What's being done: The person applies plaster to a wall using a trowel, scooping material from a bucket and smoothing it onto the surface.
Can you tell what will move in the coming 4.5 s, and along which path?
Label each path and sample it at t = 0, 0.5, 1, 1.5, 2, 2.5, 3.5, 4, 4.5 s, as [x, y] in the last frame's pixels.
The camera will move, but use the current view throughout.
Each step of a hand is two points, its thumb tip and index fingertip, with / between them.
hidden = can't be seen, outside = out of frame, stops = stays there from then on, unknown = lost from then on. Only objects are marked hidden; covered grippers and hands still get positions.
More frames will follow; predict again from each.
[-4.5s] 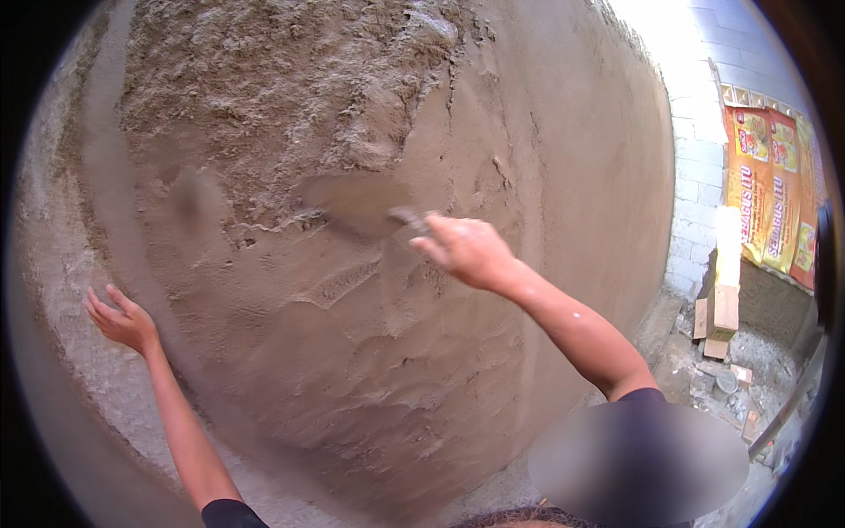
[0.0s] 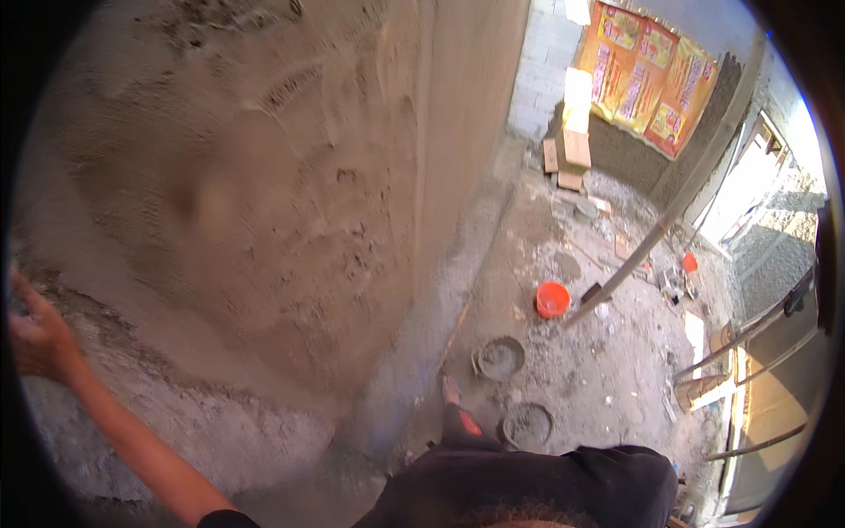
metal trowel with wooden handle: hidden [538, 383] [542, 382] [492, 358] [488, 379] [495, 369] [674, 179] [143, 132] [280, 80]
right hand: [526, 437]/[534, 440] [545, 403]/[550, 406] [553, 391]/[556, 391] [502, 366]/[501, 365] [494, 382]/[498, 384] [504, 386]/[505, 391] [635, 165]/[638, 166] [195, 231]/[197, 194] [310, 150]/[327, 141]

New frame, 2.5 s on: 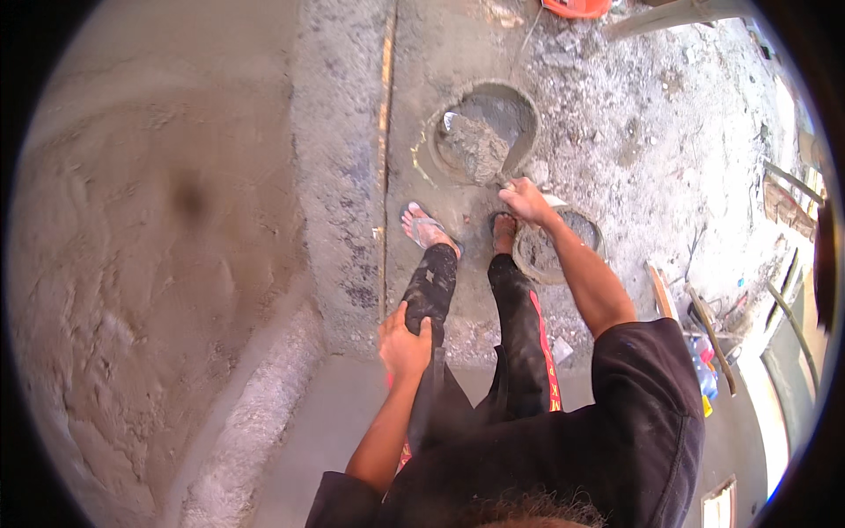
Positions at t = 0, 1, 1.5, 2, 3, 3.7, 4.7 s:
metal trowel with wooden handle: [481, 154] hidden hidden hidden hidden [481, 287] [513, 105]
left hand: [427, 321]/[404, 303] [350, 393]/[345, 384] [351, 405]/[352, 398] [344, 408]/[352, 399] [354, 396]/[361, 389] [391, 401]/[398, 387] [558, 302]/[543, 282]

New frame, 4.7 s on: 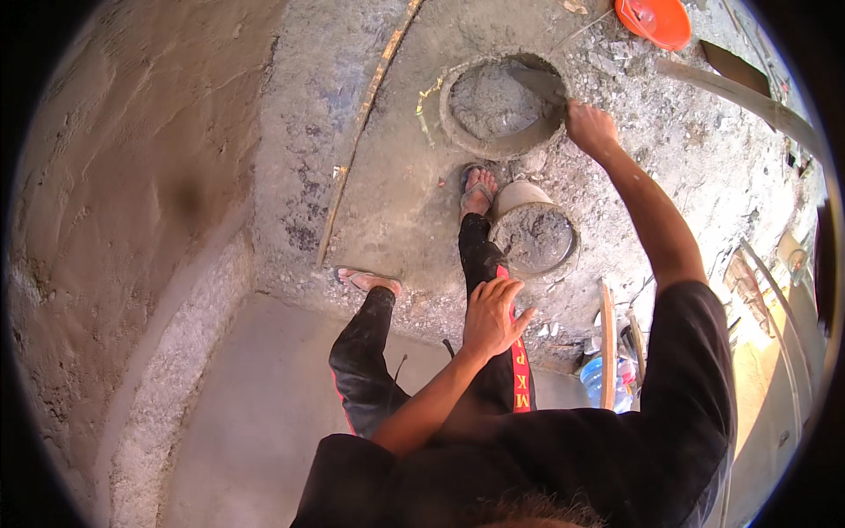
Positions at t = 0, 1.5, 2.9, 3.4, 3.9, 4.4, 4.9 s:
left hand: [531, 311]/[521, 285] [326, 333]/[315, 310] [187, 439]/[183, 433] unknown

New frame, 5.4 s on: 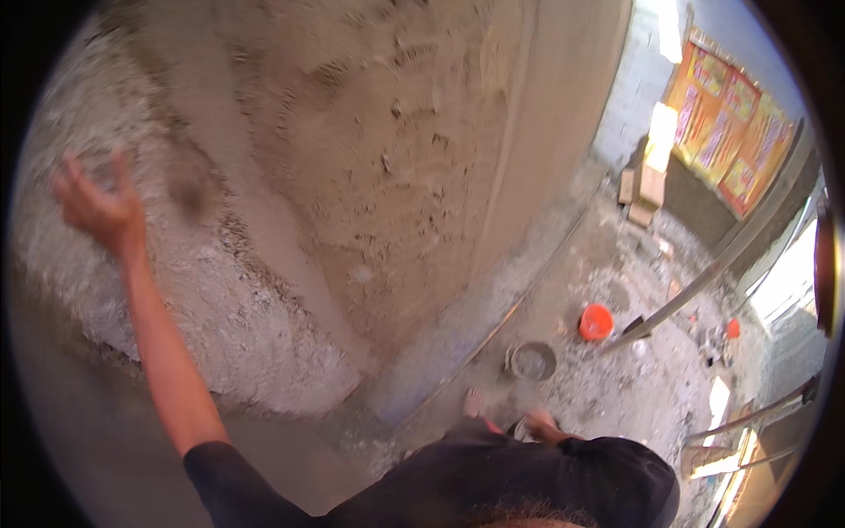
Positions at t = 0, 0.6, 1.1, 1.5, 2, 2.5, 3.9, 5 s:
metal trowel with wooden handle: [482, 259] [557, 370] [572, 439] [563, 403] [538, 349] [536, 377] [536, 375] [538, 361]
left hand: [120, 151]/[71, 148] [410, 395]/[398, 396] [456, 414]/[440, 411] [490, 393]/[471, 378] [479, 399]/[468, 390] [486, 397]/[474, 389] stops
right hand: [526, 411]/[529, 411] [561, 397]/[565, 404] [568, 450]/[564, 458] [558, 406]/[553, 411] [536, 363]/[540, 365] [546, 392]/[549, 391] [538, 390]/[543, 395] [547, 373]/[547, 372]

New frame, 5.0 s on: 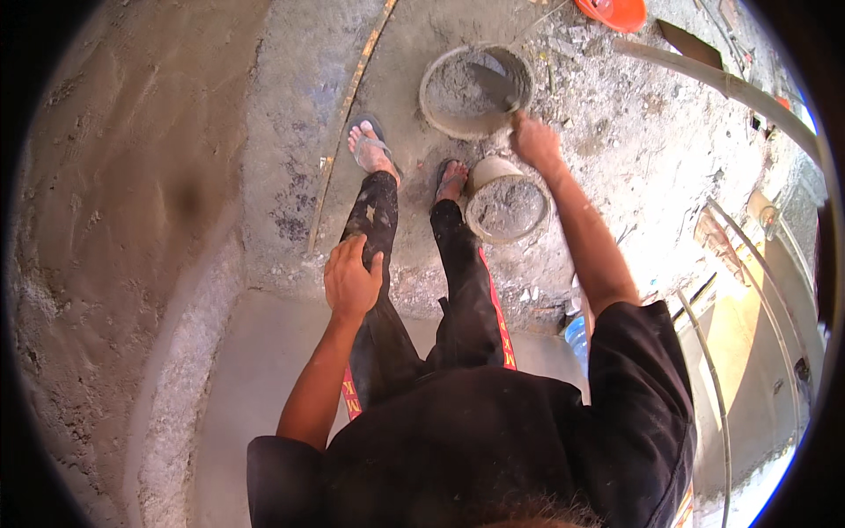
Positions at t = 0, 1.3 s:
metal trowel with wooden handle: [499, 90] [590, 88]
right hand: [520, 121]/[521, 111] [561, 97]/[557, 99]

